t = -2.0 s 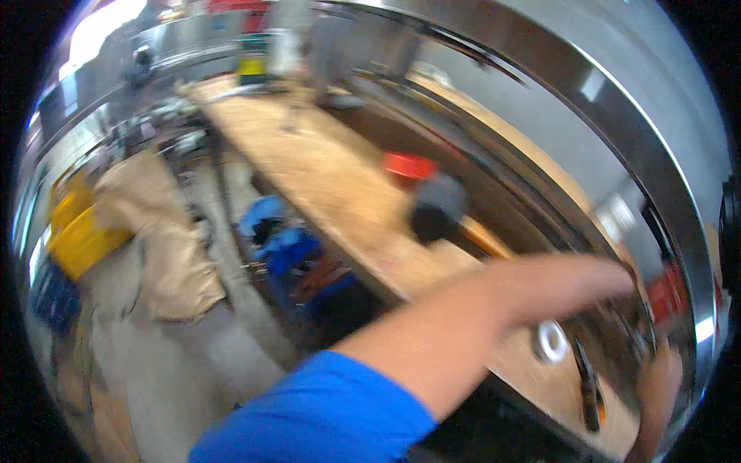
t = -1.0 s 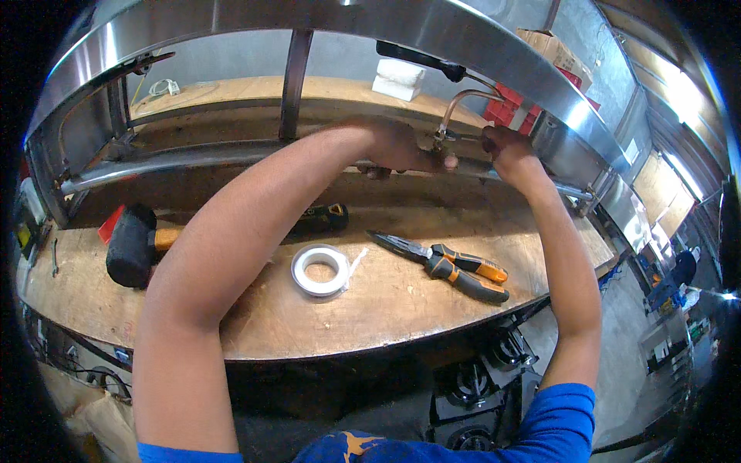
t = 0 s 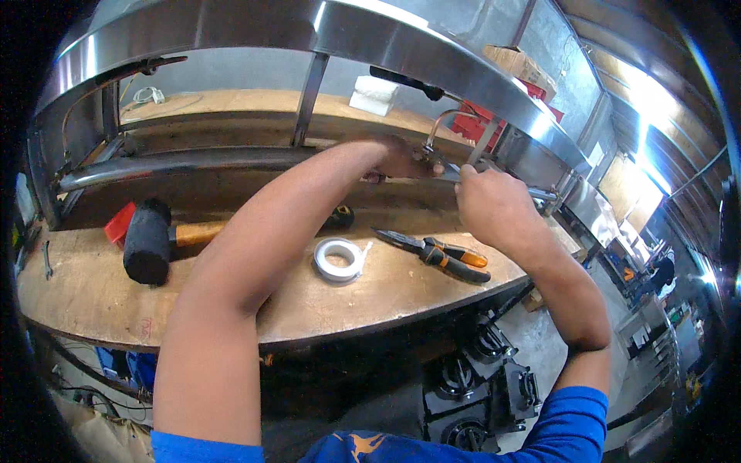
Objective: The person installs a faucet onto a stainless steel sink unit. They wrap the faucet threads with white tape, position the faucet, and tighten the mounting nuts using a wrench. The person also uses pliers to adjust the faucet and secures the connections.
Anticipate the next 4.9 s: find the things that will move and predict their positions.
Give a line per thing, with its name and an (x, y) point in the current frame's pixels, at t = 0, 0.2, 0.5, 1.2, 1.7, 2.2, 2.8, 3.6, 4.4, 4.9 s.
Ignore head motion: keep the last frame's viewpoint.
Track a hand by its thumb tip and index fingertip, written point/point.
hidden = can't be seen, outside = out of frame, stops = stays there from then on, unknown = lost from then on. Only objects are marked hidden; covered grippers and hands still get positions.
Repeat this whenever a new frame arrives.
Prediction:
silver combination wrench: (452, 167) (479, 160) (458, 152) (445, 147) (438, 142) (442, 150) (449, 163) hidden hidden (374, 106)
left hand: (439, 177)/(425, 155) (435, 178)/(414, 159) (441, 183)/(399, 173) (439, 177)/(379, 181) (442, 178)/(384, 177) (432, 177)/(381, 178) (438, 176)/(413, 165) (434, 182)/(409, 166) (427, 182)/(397, 167) (434, 175)/(398, 162)
right hand: (469, 186)/(477, 185) (511, 178)/(501, 171) (485, 163)/(473, 150) (462, 149)/(456, 142) (450, 141)/(446, 139) (440, 141)/(426, 135) (476, 190)/(476, 180) (340, 136)/(343, 147) (271, 112)/(284, 110) (377, 127)/(387, 122)

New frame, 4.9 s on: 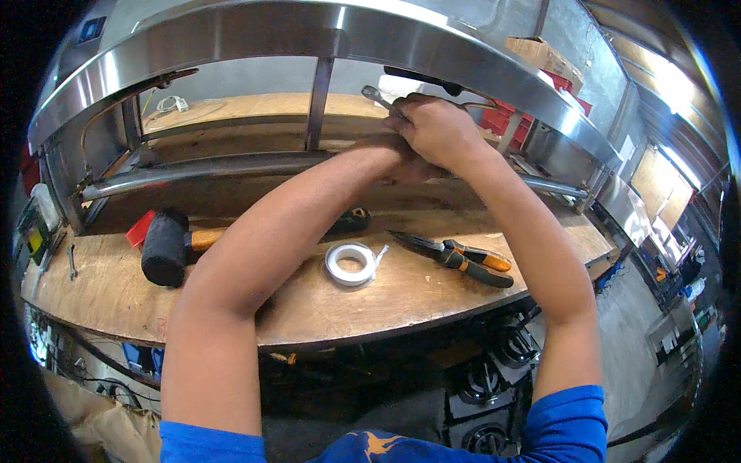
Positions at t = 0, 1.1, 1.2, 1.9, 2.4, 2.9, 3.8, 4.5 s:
silver combination wrench: (387, 105) (503, 152) (497, 156) (482, 159) (488, 162) (490, 176) (481, 174) (472, 167)
left hand: (454, 174)/(419, 161) (451, 174)/(392, 181) (456, 172)/(393, 181) (457, 177)/(402, 175) (457, 174)/(399, 179) (453, 175)/(397, 179) (462, 173)/(416, 175) (453, 181)/(428, 169)
right hand: (391, 126)/(402, 120) (532, 137)/(524, 140) (525, 140)/(518, 141) (516, 164)/(509, 156) (522, 160)/(508, 150) (560, 138)/(517, 154) (533, 143)/(520, 181) (508, 128)/(498, 169)

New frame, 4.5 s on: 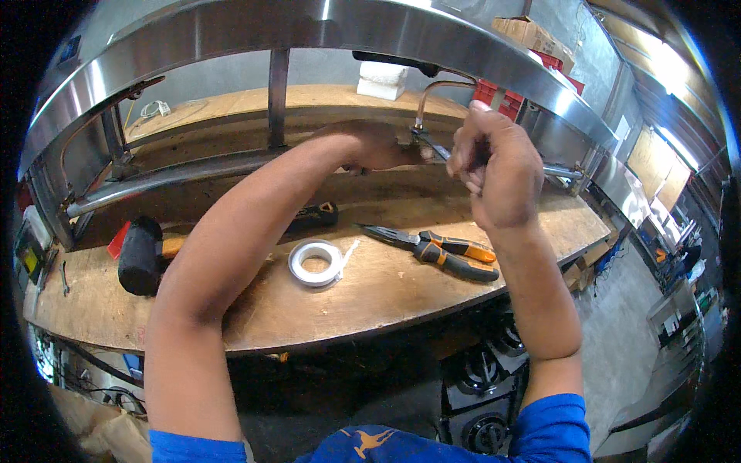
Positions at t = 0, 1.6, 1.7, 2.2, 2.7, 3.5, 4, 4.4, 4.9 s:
silver combination wrench: (441, 152) (427, 256) (423, 242) (380, 228) stops
left hand: (430, 167)/(405, 156) (416, 285)/(423, 245) (392, 264)/(406, 234) (301, 256)/(293, 217) (191, 294)/(176, 267) (109, 288)/(107, 283) (107, 289)/(106, 287) (116, 289)/(110, 281) (121, 290)/(116, 283)
right hand: (478, 104)/(469, 152) (424, 158)/(418, 183) (426, 169)/(422, 188) (434, 210)/(436, 204) (458, 107)/(470, 85) (468, 103)/(471, 81) (471, 81)/(461, 76) (461, 109)/(465, 91) (455, 126)/(455, 126)

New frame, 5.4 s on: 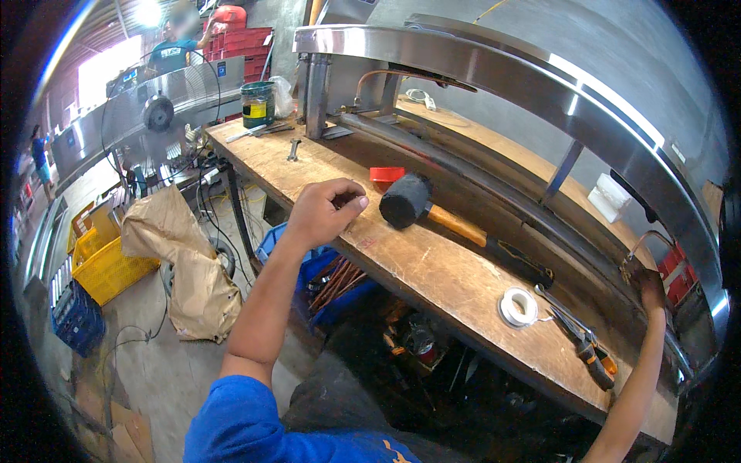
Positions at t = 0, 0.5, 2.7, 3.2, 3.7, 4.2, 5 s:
left hand: (364, 201)/(360, 195) (342, 195)/(341, 189) (399, 410)/(397, 400) (423, 422)/(421, 412) (462, 452)/(459, 443) (681, 359)/(687, 344) unknown
right hand: (640, 280)/(640, 274) (629, 265)/(640, 257) (652, 380)/(657, 375) (648, 387)/(651, 385) (642, 396)/(651, 381) (709, 327)/(711, 318) unknown

